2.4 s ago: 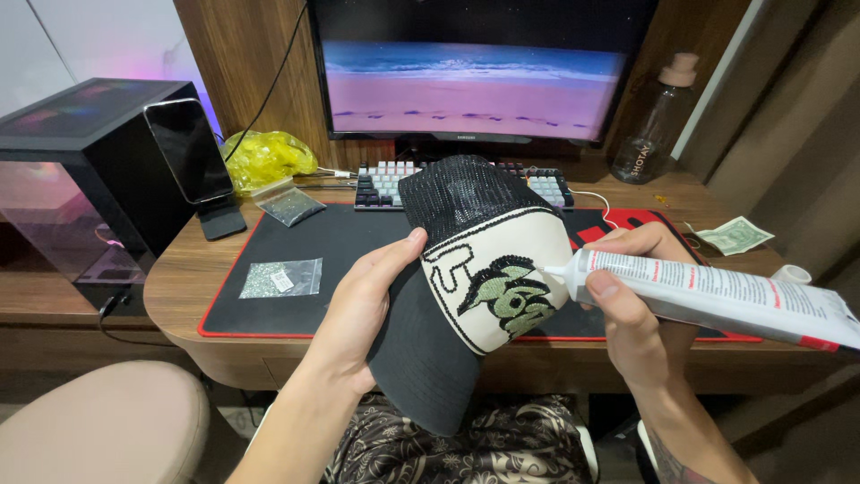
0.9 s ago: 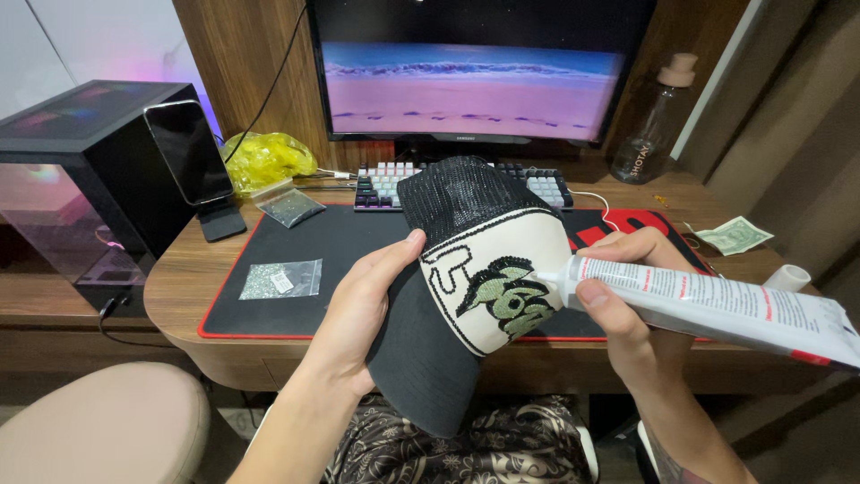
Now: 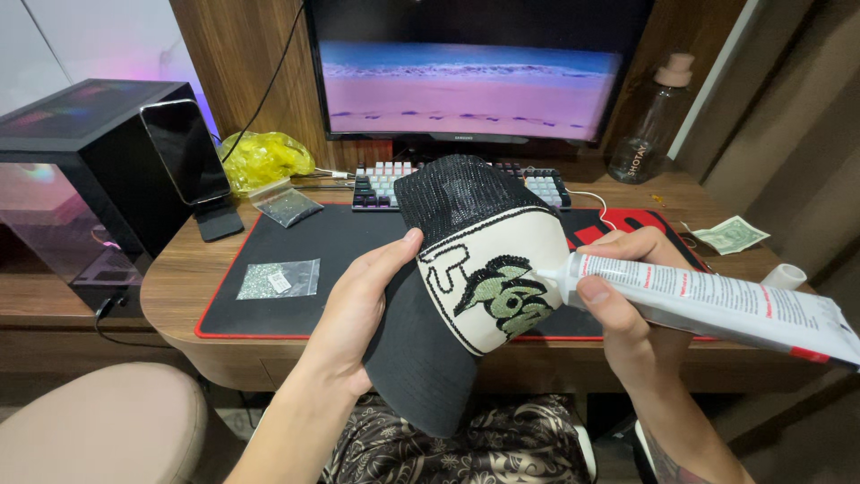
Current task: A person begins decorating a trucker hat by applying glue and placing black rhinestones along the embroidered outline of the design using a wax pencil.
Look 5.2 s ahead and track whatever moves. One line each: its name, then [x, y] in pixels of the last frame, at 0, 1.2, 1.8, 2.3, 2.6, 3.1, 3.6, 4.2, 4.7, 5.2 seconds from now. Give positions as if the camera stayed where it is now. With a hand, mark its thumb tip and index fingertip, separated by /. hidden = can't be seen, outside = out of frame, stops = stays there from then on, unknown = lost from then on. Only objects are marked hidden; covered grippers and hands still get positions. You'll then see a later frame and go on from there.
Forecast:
black and white trucker hat: [458, 288] [458, 289] [457, 289] [447, 270] [322, 208] [286, 199] [293, 203] [314, 207] [374, 225] [398, 240]
B-7000 glue tube: [705, 301] [712, 299] [710, 301] [728, 278] [682, 245] [559, 225] [582, 232] [547, 251] [562, 265] [562, 265]
white wax pencil with pink ends: hidden hidden hidden [496, 304] [496, 304] [496, 304] [496, 304] [496, 304] [496, 301] [516, 287]
left hand: [422, 239]/[445, 250] [419, 238]/[445, 252] [420, 237]/[444, 251] [394, 219]/[415, 239] [246, 178]/[281, 182] [209, 176]/[239, 168] [220, 177]/[255, 168] [239, 177]/[279, 177] [318, 188]/[341, 200] [346, 201]/[364, 215]
right hand: [588, 271]/[594, 259] [595, 272]/[604, 259] [598, 269]/[605, 252] [660, 233]/[668, 224] [592, 210]/[610, 185] [585, 262]/[600, 177] [576, 254]/[591, 225] [541, 256]/[557, 235] [491, 290]/[494, 263] [524, 263]/[504, 255]

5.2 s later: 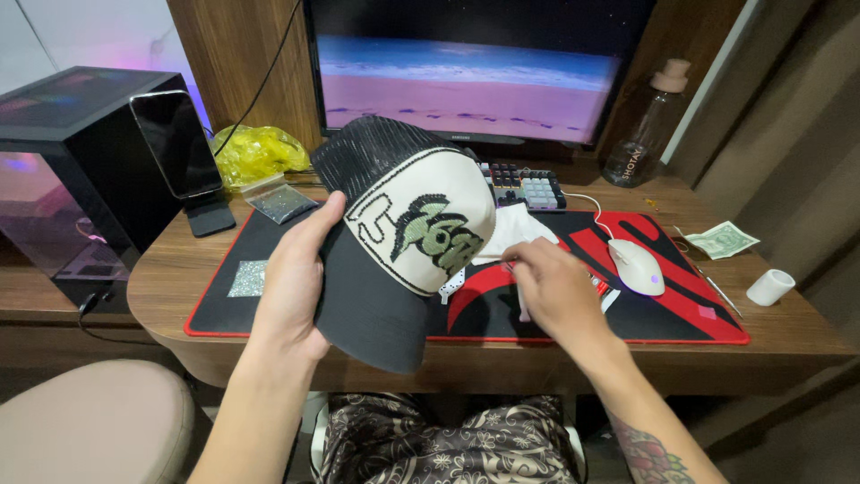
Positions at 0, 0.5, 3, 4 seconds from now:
black and white trucker hat: [398, 239] [412, 250] [383, 214] [387, 222]
white wax pencil with pink ends: [520, 289] [592, 229] hidden [495, 232]
left hand: [346, 198]/[364, 213] [362, 204]/[379, 223] [325, 177]/[356, 185] [331, 186]/[350, 199]
right hand: [522, 264]/[502, 255] [568, 229]/[580, 199] [750, 117]/[699, 133] [464, 246]/[464, 242]

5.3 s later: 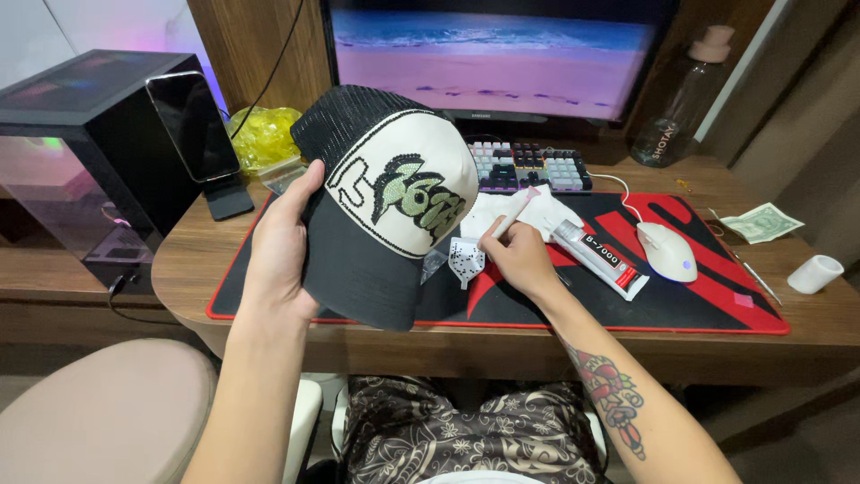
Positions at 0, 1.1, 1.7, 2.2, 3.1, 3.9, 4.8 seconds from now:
black and white trucker hat: [380, 203] [381, 202] [383, 204] [383, 204] [473, 259] stops
white wax pencil with pink ends: [511, 216] [500, 217] [490, 215] [505, 210] [713, 279] [725, 279] [715, 279]
left hand: [323, 159]/[350, 168] [323, 155]/[349, 165] [326, 155]/[350, 165] [325, 158]/[349, 168] [416, 209]/[443, 220] [425, 214]/[454, 221] [426, 215]/[458, 217]
right hand: [487, 243]/[487, 251] [471, 240]/[468, 237] [475, 240]/[470, 237] [475, 232]/[471, 233] [596, 241]/[607, 242] [599, 243]/[614, 246] [593, 243]/[607, 244]

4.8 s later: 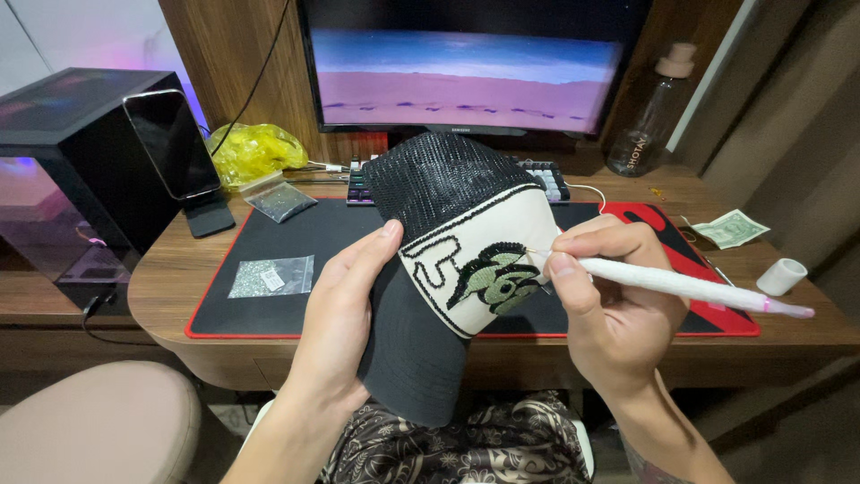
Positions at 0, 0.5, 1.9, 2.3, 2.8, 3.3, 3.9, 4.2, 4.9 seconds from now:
white wax pencil with pink ends: [672, 284] [671, 282] [682, 239] [646, 219] [631, 221] [631, 287] [595, 349] stops
left hand: [400, 229]/[432, 231] [398, 228]/[429, 234] [389, 220]/[412, 233] [385, 222]/[413, 229] [384, 219]/[408, 229] [438, 253]/[442, 240] [471, 307]/[444, 253] [483, 318]/[450, 255] [483, 313]/[449, 259]
right hand: [560, 252]/[573, 253] [557, 251]/[570, 255] [599, 231]/[604, 235] [609, 218]/[602, 230] [600, 220]/[593, 232] [573, 308]/[563, 284] [530, 350]/[540, 327] [537, 354]/[545, 328] [528, 353]/[534, 341]

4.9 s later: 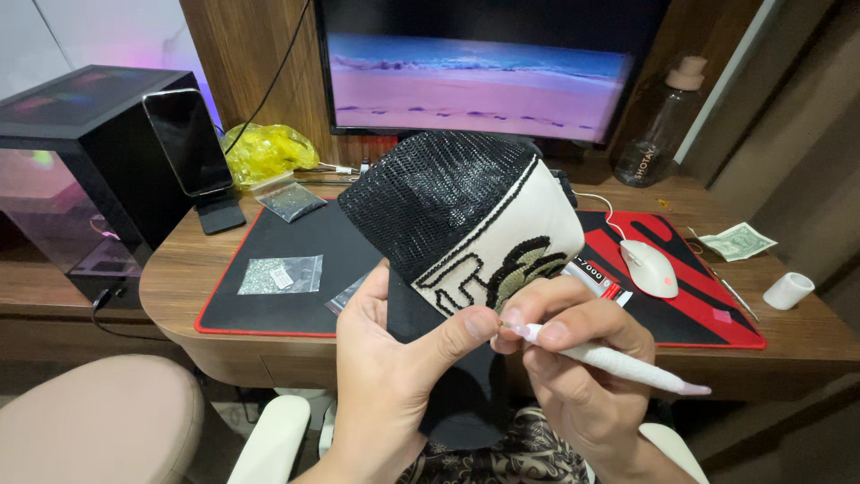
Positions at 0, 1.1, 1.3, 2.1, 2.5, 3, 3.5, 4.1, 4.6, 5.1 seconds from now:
black and white trucker hat: [460, 269] [458, 269] [456, 269] [455, 269] [434, 258] [290, 187] [307, 194] [323, 202] stops
white wax pencil with pink ends: [609, 359] [602, 361] [602, 359] [605, 348] [645, 312] [517, 228] [491, 225] [475, 221] [468, 223] [468, 223]
left hand: [496, 314]/[463, 260] [493, 308]/[461, 258] [493, 308]/[461, 260] [492, 309]/[457, 260] [374, 219]/[426, 230] [210, 189]/[233, 182] [237, 180]/[259, 187] [256, 187]/[279, 189] stops
right hand: [539, 355]/[546, 344] [542, 357]/[543, 367] [538, 352]/[545, 364] [539, 345]/[543, 339] [595, 320]/[601, 301] [487, 245]/[480, 244] [460, 249]/[458, 245] [450, 244]/[452, 246] stops

